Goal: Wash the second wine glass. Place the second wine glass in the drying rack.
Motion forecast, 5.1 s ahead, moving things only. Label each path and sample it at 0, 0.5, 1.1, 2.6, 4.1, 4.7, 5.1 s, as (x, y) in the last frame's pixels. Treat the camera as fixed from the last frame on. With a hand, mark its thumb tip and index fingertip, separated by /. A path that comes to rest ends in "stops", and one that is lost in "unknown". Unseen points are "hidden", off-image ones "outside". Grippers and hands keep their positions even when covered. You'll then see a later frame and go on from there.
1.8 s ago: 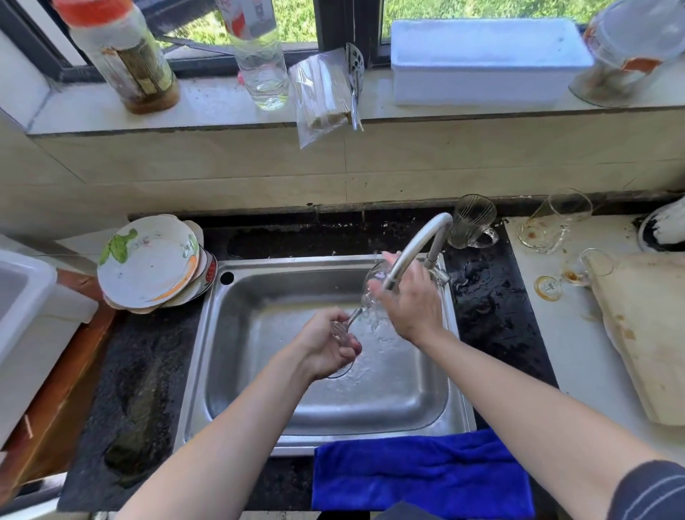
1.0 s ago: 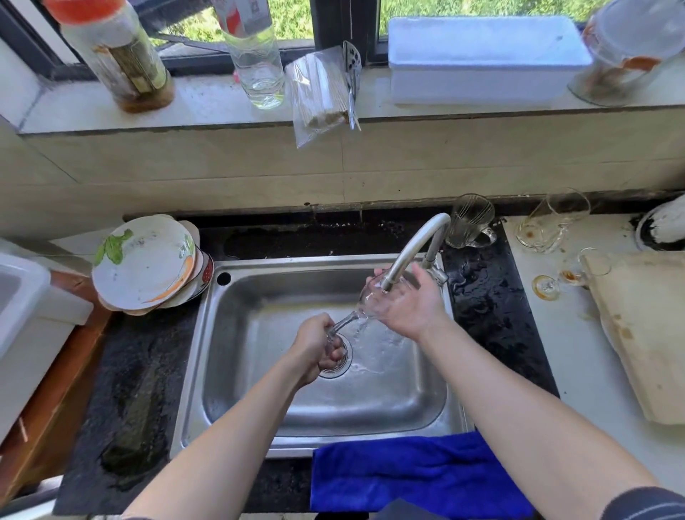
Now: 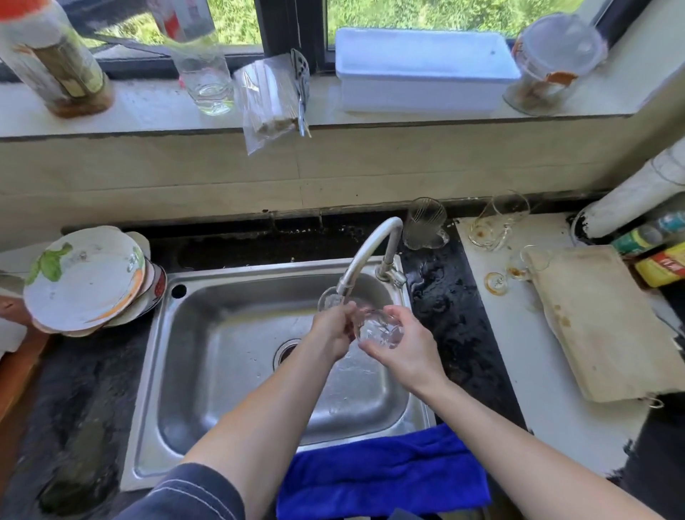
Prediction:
clear wine glass: (369, 324) (371, 335) (383, 328) (315, 311) (493, 500) outside hidden
left hand: (355, 308)/(356, 307) (350, 293)/(346, 306) (353, 300)/(355, 296) (268, 265)/(276, 277) (417, 423)/(411, 418) outside outside
right hand: (361, 340)/(382, 305) (366, 359)/(375, 317) (402, 322)/(390, 338) (307, 308)/(309, 317) (514, 466)/(496, 492) outside unknown

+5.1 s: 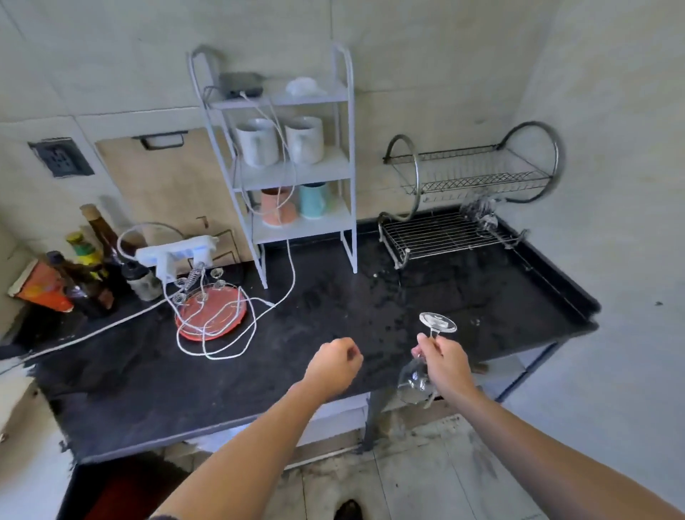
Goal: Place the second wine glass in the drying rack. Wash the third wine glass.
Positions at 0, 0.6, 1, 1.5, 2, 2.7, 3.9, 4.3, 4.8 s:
clear wine glass: (420, 370) (492, 261) (469, 230) (450, 205) (451, 203) hidden hidden hidden hidden
left hand: (359, 355)/(358, 362) (445, 236)/(445, 240) (448, 192)/(440, 190) (446, 196)/(437, 194) (449, 195)/(440, 192) (316, 398)/(311, 403) outside outside outside
right hand: (420, 336)/(414, 357) (501, 242)/(491, 257) (474, 218)/(468, 228) (446, 199)/(444, 210) (448, 213)/(453, 210) (343, 350)/(339, 351) outside outside outside

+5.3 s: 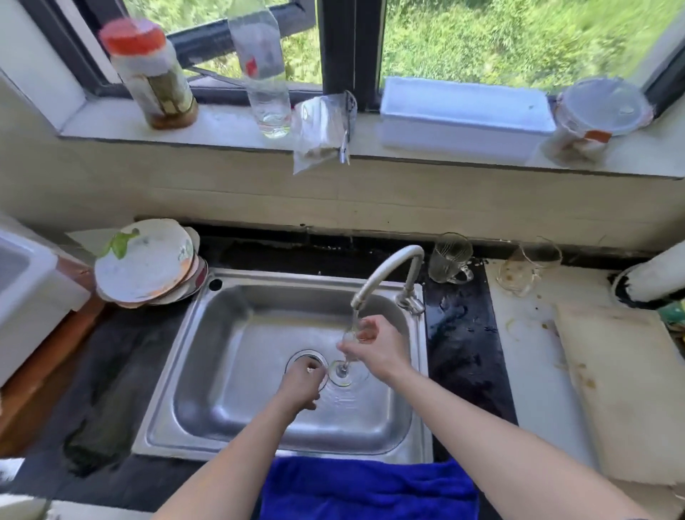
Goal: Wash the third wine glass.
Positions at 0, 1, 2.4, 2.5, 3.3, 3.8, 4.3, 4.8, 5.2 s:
clear wine glass: (352, 345) (340, 333) (331, 330) (330, 326) (353, 310) (343, 320) (335, 328) stops
left hand: (323, 367)/(324, 372) (329, 354)/(331, 370) (310, 321)/(299, 332) (305, 318)/(294, 326) (334, 302)/(336, 314) (330, 309)/(330, 320) (328, 325)/(326, 333) (326, 340)/(327, 344) (326, 316)/(328, 327)
right hand: (335, 343)/(358, 325) (329, 336)/(349, 308) (350, 329)/(349, 330) (349, 328)/(351, 328) (359, 331)/(348, 317) (360, 340)/(347, 329) (361, 354)/(342, 344) (357, 356)/(338, 331) (355, 326)/(342, 322)

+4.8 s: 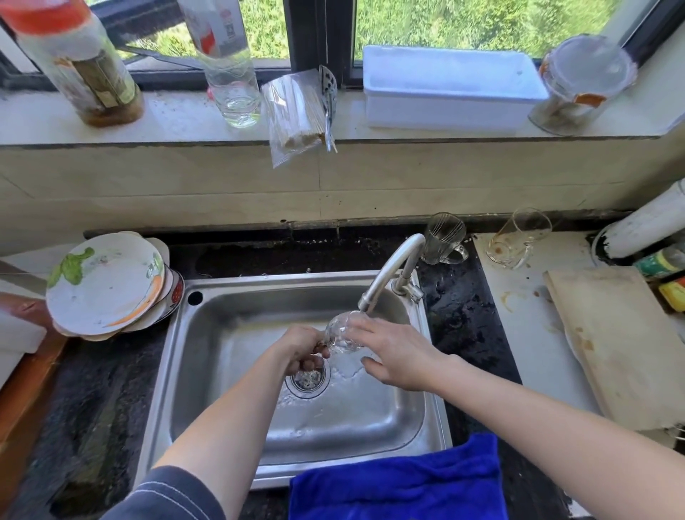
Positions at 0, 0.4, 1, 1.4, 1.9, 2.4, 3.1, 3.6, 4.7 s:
clear wine glass: (342, 332) (344, 334) (345, 327) (346, 330) (348, 329) (347, 330) (344, 319) (350, 310) (350, 306)
left hand: (326, 342)/(328, 347) (322, 317)/(326, 329) (316, 317)/(322, 329) (325, 334)/(330, 340) (317, 331)/(322, 339) (318, 312)/(325, 324) (314, 340)/(313, 337) (318, 336)/(321, 334) (312, 291)/(310, 285)
right hand: (365, 359)/(341, 335) (360, 329)/(345, 326) (366, 356)/(345, 336) (354, 360)/(332, 346) (365, 310)/(363, 331) (350, 311)/(359, 325) (360, 312)/(357, 294) (371, 293)/(358, 301) (376, 297)/(361, 308)

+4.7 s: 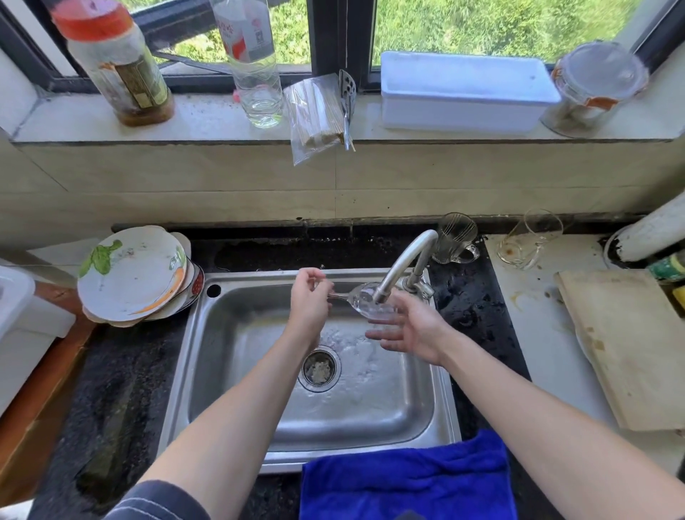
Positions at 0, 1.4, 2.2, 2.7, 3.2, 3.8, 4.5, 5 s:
clear wine glass: (364, 300) (388, 325) (409, 328) (403, 327) (405, 337) (400, 344) (394, 334) (380, 339)
left hand: (328, 285)/(326, 278) (380, 310)/(358, 305) (386, 313)/(391, 300) (377, 293)/(387, 308) (377, 311)/(385, 312) (395, 308)/(386, 310) (369, 314)/(378, 302) (326, 316)/(329, 313)
right hand: (390, 291)/(374, 303) (386, 342)/(393, 311) (400, 340)/(417, 307) (416, 350)/(404, 322) (398, 356)/(399, 322) (412, 334)/(397, 367) (390, 352)/(393, 324) (365, 319)/(373, 346)

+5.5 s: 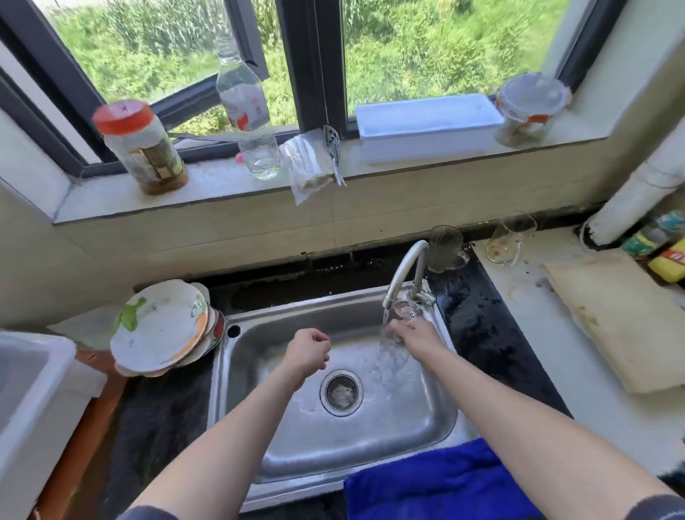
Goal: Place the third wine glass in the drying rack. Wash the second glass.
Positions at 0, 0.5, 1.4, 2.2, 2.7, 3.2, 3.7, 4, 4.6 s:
clear wine glass: (397, 327) (502, 409) hidden hidden hidden hidden hidden hidden hidden
left hand: (321, 345)/(328, 345) (423, 387)/(428, 395) unknown
right hand: (388, 323)/(388, 336) (503, 395)/(491, 404) unknown

